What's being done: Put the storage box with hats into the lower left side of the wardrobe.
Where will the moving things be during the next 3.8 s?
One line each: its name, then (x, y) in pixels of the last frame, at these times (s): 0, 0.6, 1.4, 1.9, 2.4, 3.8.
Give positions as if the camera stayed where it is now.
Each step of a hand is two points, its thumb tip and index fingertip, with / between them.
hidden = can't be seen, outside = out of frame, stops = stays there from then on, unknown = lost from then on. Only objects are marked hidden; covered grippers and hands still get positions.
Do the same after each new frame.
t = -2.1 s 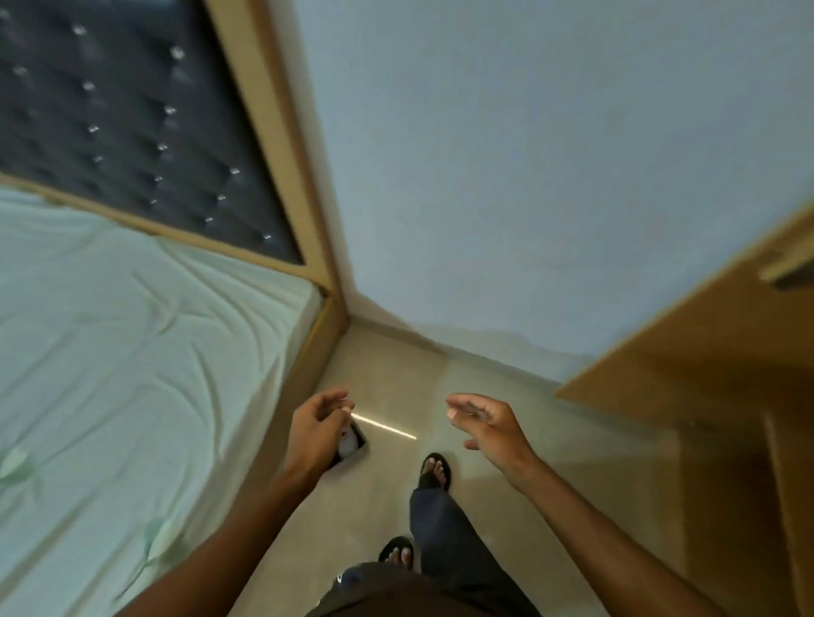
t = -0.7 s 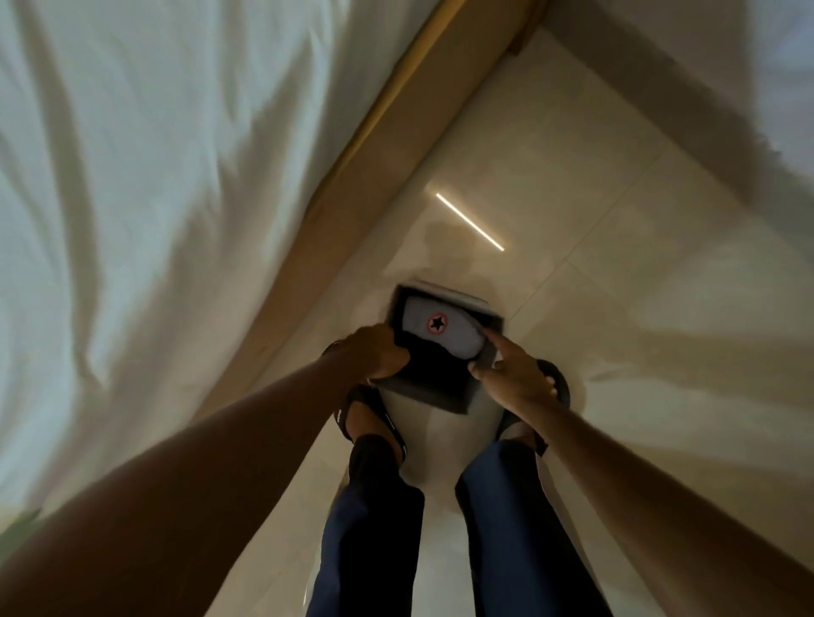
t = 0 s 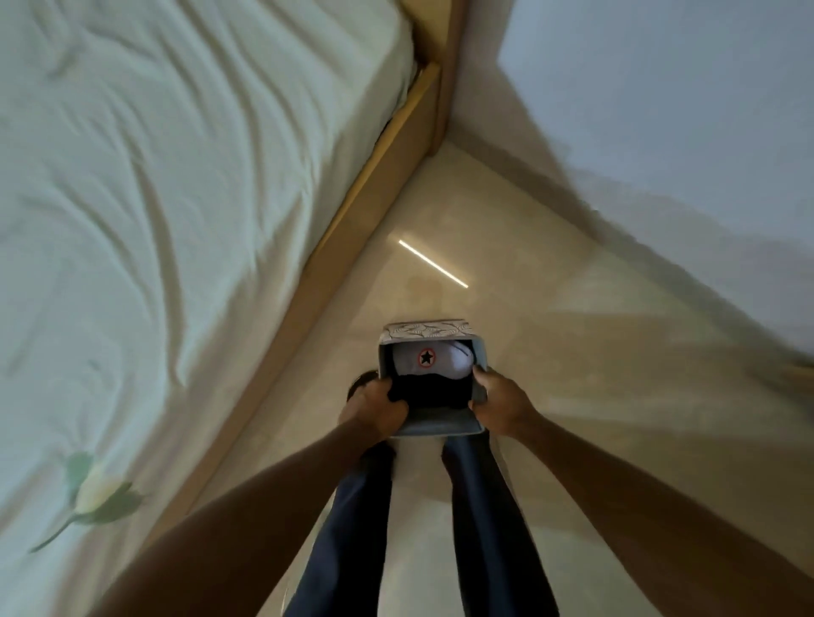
small gray patterned storage box with star-logo clothing: (432, 378) outside hidden hidden hidden hidden

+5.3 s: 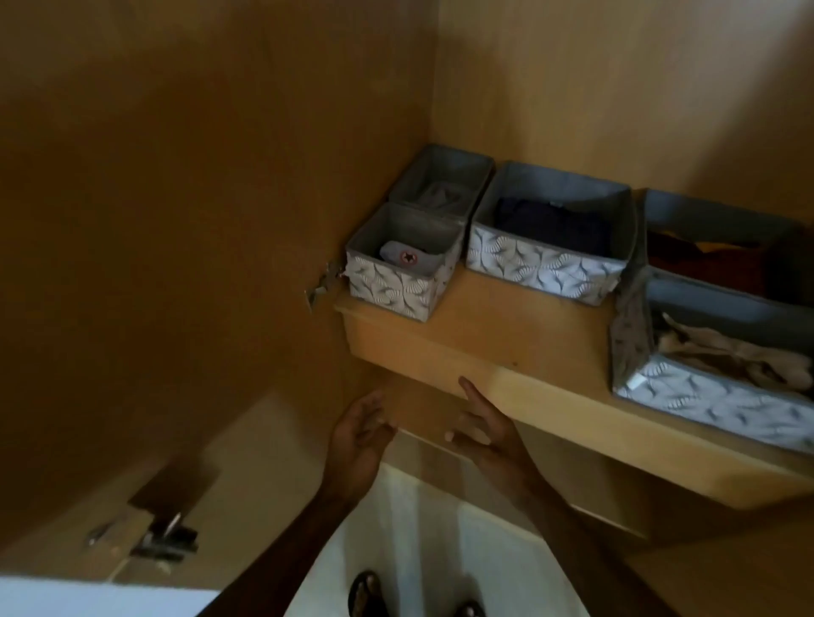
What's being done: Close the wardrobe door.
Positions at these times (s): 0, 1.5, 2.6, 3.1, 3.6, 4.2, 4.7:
wooden wardrobe door with handle and keyhole: (744, 579) (744, 579) outside outside outside outside outside

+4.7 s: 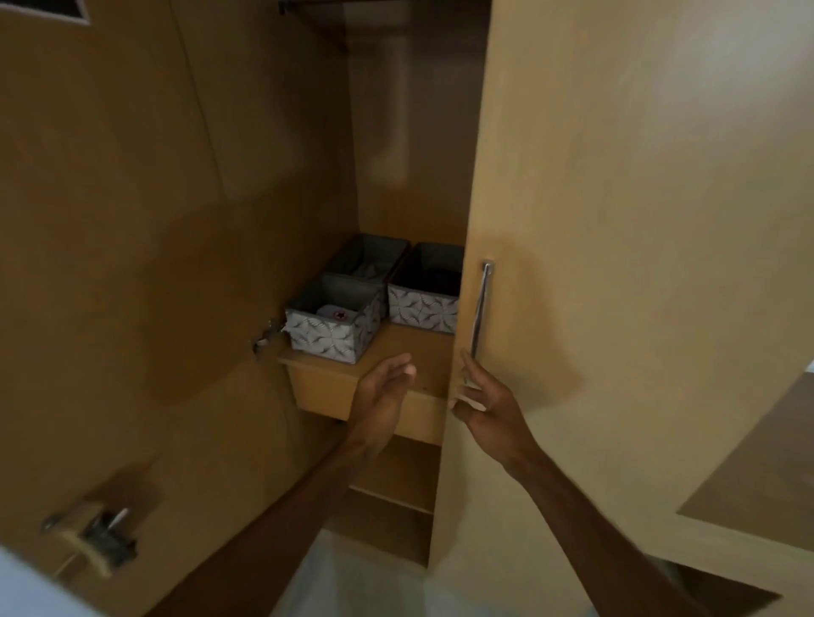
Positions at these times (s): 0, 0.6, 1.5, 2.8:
wooden wardrobe door with poster and latch: (121, 280) (121, 280) (256, 254) (342, 230)
left hand: (414, 372)/(413, 358) outside (204, 443)/(211, 434) (434, 311)/(436, 310)
right hand: (448, 403)/(462, 348) (118, 523)/(131, 446) (210, 478)/(250, 427) (457, 310)/(513, 260)

